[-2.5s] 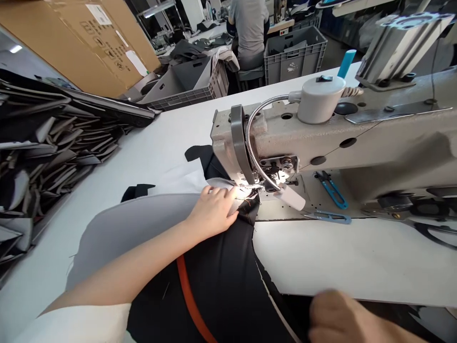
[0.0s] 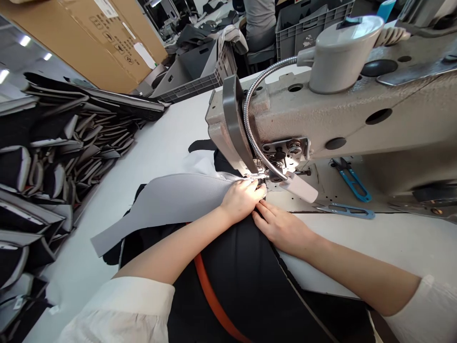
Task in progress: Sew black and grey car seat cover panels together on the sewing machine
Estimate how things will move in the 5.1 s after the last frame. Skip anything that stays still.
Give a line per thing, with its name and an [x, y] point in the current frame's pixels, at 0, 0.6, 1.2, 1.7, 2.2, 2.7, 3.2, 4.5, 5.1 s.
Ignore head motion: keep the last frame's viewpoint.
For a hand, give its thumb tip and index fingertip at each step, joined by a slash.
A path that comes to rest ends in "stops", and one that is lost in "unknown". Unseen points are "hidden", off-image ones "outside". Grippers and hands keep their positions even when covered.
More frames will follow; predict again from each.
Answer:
black and grey seat cover panels with orange stripe: [214, 243] [211, 241] [217, 245] [221, 255] [226, 250] [229, 244] [232, 242] [233, 244] [232, 240]
left hand: [259, 193]/[260, 191] [222, 197]/[237, 193] [240, 208]/[257, 199] [252, 218]/[260, 201] [249, 221]/[260, 197] [254, 202]/[263, 189] [252, 198]/[261, 190] [245, 214]/[256, 193] [252, 211]/[260, 194]
right hand: [263, 221]/[255, 213] [236, 202]/[233, 203] [261, 253]/[238, 247] [264, 250]/[255, 247] [265, 243]/[253, 238] [274, 226]/[260, 222] [274, 219]/[261, 216] [279, 222]/[263, 219] [286, 221]/[265, 221]

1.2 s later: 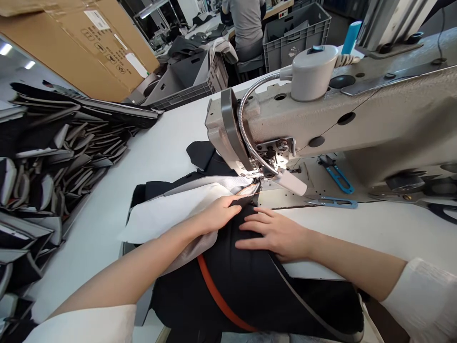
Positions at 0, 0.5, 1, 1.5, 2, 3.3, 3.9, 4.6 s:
black and grey seat cover panels with orange stripe: [218, 243] [222, 252] [226, 247] [229, 241] [232, 239] stops
left hand: [238, 207]/[254, 197] [250, 216]/[256, 200] [247, 219]/[256, 196] [251, 201]/[258, 188] [249, 197]/[257, 190] [243, 212]/[252, 193] [250, 209]/[256, 193] [256, 195]/[258, 191]
right hand: [259, 247]/[238, 243] [262, 243]/[254, 242] [263, 237]/[251, 234] [271, 221]/[257, 219] [270, 214]/[258, 213] [275, 217]/[260, 216] [281, 216]/[261, 217] [277, 201]/[260, 201]

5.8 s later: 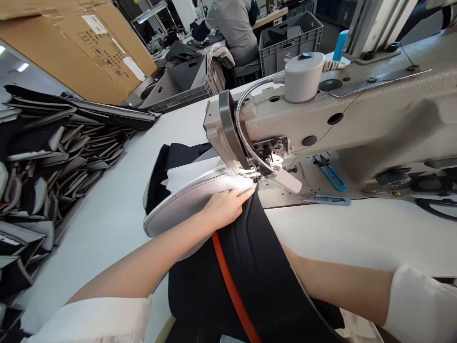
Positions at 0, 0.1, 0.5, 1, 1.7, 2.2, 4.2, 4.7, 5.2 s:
black and grey seat cover panels with orange stripe: [225, 243] [224, 240] [223, 238] [227, 238] [218, 236] [220, 236] [206, 246] [216, 242] [212, 244]
left hand: [239, 203]/[253, 189] [233, 206]/[253, 187] [234, 204]/[251, 186] [250, 200]/[255, 190] [234, 203]/[252, 187] [243, 204]/[256, 187] [202, 194]/[210, 193] [227, 215]/[236, 207] unknown

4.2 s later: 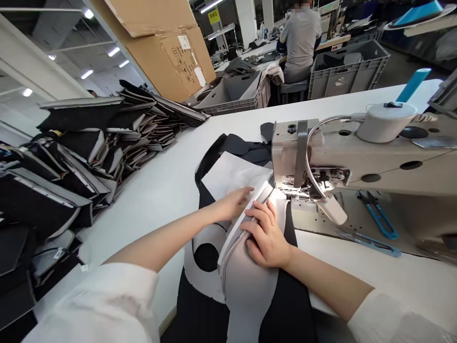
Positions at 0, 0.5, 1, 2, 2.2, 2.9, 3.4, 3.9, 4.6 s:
black and grey seat cover panels with orange stripe: [239, 243] [245, 243] [242, 243] [244, 234] [245, 235] stops
left hand: [243, 195]/[249, 196] [256, 221]/[265, 216] unknown
right hand: [251, 241]/[241, 229] [242, 240]/[231, 224] [239, 248]/[235, 216] [276, 239]/[273, 240] [276, 242]/[272, 238] [274, 252]/[271, 248] [275, 256]/[273, 256] [299, 217]/[288, 204] [286, 264]/[273, 259]

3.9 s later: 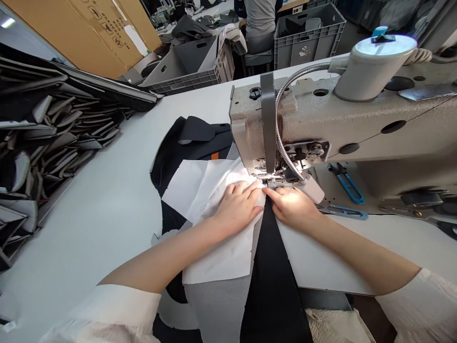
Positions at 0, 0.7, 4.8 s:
left hand: [261, 207]/[260, 190] [250, 221]/[253, 209] unknown
right hand: [276, 201]/[265, 190] [269, 255]/[255, 254] outside

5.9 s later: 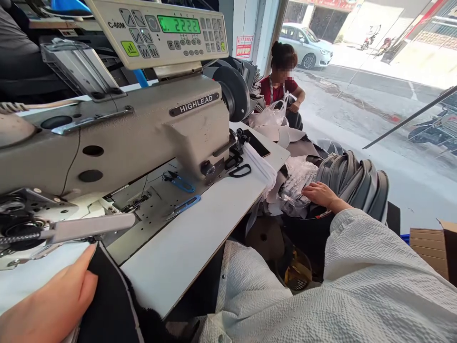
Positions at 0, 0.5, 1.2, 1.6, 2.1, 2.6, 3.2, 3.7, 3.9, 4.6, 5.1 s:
narrow grey strip with black edge: hidden hidden [146, 312] [135, 325] [138, 322] [136, 325] [139, 314] [137, 328] outside [156, 335] hidden

